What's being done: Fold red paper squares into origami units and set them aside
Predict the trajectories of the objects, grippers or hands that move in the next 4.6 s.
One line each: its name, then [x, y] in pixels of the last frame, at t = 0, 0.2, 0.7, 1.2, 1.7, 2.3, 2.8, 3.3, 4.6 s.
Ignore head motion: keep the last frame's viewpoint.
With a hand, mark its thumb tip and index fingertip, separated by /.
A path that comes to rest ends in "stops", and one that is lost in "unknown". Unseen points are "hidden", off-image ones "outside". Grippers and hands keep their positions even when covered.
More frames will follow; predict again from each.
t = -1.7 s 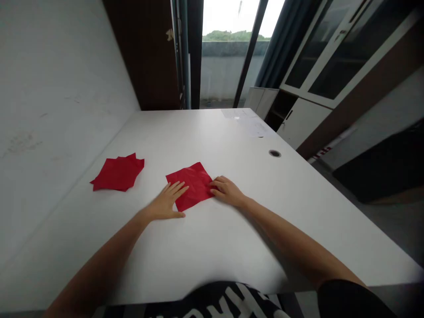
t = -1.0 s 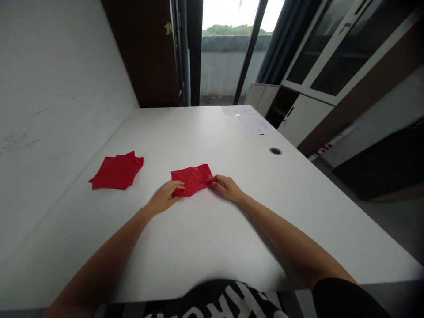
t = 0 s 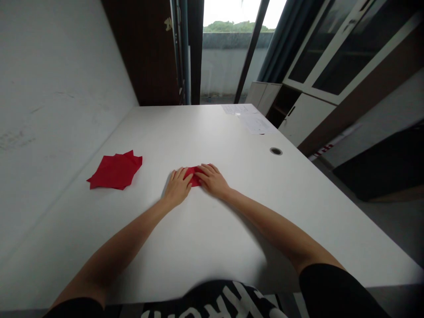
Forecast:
left hand: [190, 183]/[194, 175] [193, 186]/[194, 174] [191, 186]/[191, 174] [186, 177]/[188, 176] [188, 175]/[187, 177] [188, 175]/[187, 176] [187, 177]/[188, 176] [186, 189]/[196, 183] [193, 187]/[200, 182]
right hand: [201, 181]/[195, 174] [202, 184]/[198, 173] [209, 182]/[202, 175] [212, 173]/[209, 178] [213, 170]/[211, 175] [211, 174]/[207, 173] [211, 175]/[207, 172] [208, 188]/[200, 184] [204, 183]/[201, 181]

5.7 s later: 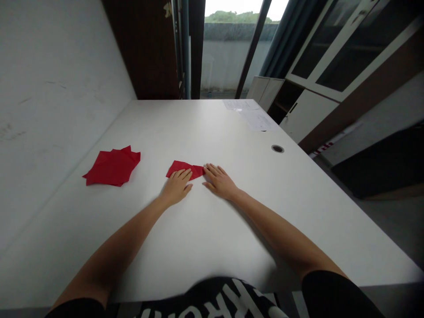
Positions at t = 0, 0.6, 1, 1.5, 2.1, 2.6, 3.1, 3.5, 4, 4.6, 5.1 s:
red origami paper: [192, 171] [190, 175] [191, 172] [202, 167] [195, 179] [189, 186] [194, 178] [196, 176] [196, 175] stops
left hand: [191, 184]/[194, 173] [177, 174]/[178, 166] [180, 167]/[185, 164] [196, 177]/[195, 175] [184, 177]/[184, 180] [184, 176]/[188, 174] [188, 184]/[191, 185] [191, 183]/[189, 185] [190, 184]/[198, 180] [197, 194]/[198, 178] [196, 191]/[198, 177]
right hand: [205, 184]/[203, 169] [204, 184]/[200, 175] [204, 178]/[201, 175] [202, 175]/[202, 175] [209, 177]/[203, 166] [201, 192]/[193, 191] [200, 190]/[195, 187] [204, 179]/[208, 185] [206, 180]/[206, 177] [205, 178]/[208, 178] [214, 173]/[215, 173]

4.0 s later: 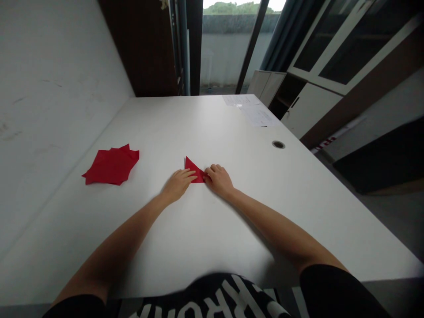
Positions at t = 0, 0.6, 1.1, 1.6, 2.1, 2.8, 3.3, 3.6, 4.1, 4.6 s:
red origami paper: [195, 172] [195, 170] [197, 170] [193, 167] [191, 164] [196, 178] [201, 183] [198, 182] [197, 178] [198, 179]
left hand: [190, 181]/[198, 177] [197, 192]/[198, 175] [196, 188]/[198, 174] [187, 175]/[188, 164] [186, 167]/[188, 165] [189, 173]/[191, 171] [202, 183]/[195, 163] [194, 178]/[194, 165] [184, 179]/[194, 171] [195, 188]/[197, 173]
right hand: [205, 177]/[206, 175] [205, 175]/[207, 175] [214, 170]/[215, 170] [205, 174]/[206, 175] [199, 179]/[199, 179] [198, 180]/[199, 170] [204, 177]/[203, 175] [202, 174]/[200, 170] [210, 175]/[199, 171] [205, 182]/[197, 175]

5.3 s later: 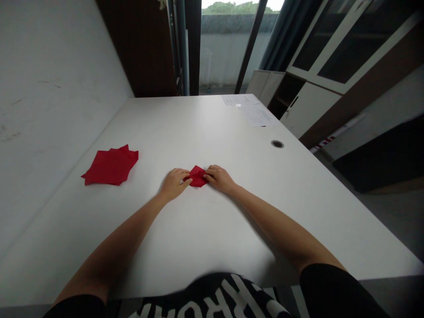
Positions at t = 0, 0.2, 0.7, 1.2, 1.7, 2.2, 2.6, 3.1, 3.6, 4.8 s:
red origami paper: [197, 177] [198, 179] [200, 182] [198, 184] [200, 187] [196, 169] [196, 166] [200, 177] [194, 175] [195, 175]
left hand: [192, 179]/[193, 177] [190, 178]/[192, 180] [189, 182]/[199, 174] [193, 183]/[196, 178] [192, 180]/[194, 175] [186, 171]/[186, 170] [188, 172]/[186, 171] [187, 176]/[192, 175] [189, 182]/[189, 181] [193, 182]/[196, 175]
right hand: [204, 176]/[205, 180] [204, 174]/[207, 179] [205, 174]/[206, 172] [205, 178]/[209, 174] [204, 174]/[205, 175] [207, 167]/[204, 166] [202, 177]/[200, 169] [202, 176]/[199, 175] [200, 182]/[197, 178] [202, 176]/[206, 177]

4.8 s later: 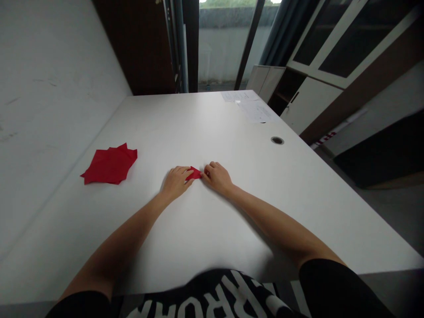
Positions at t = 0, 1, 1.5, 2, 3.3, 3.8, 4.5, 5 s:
left hand: [193, 180]/[196, 172] [193, 174]/[196, 169] [196, 175]/[199, 163] [196, 174]/[197, 163] [197, 176]/[195, 160] [192, 179]/[197, 162] [190, 175]/[194, 167] [189, 178]/[194, 175]
right hand: [202, 173]/[205, 174] [200, 174]/[197, 164] [200, 174]/[199, 163] [198, 177]/[194, 163] [201, 174]/[198, 166] [203, 175]/[196, 164] [203, 173]/[197, 169] [201, 179]/[196, 175]

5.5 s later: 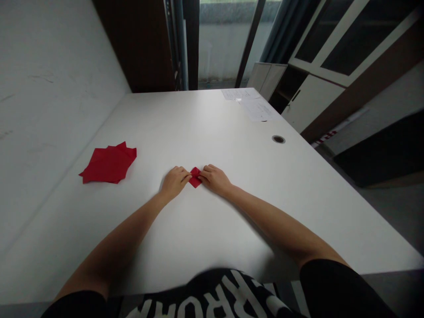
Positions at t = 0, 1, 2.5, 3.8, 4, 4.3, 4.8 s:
left hand: [191, 176]/[192, 177] [192, 176]/[193, 172] [190, 171]/[192, 172] [184, 177]/[184, 177] [183, 177]/[183, 177] [187, 175]/[187, 175] [191, 175]/[191, 176]
right hand: [199, 177]/[201, 179] [199, 176]/[200, 174] [201, 172]/[202, 170] [194, 188]/[190, 180] [192, 195]/[188, 180] [198, 180]/[193, 178] [199, 178]/[196, 176]

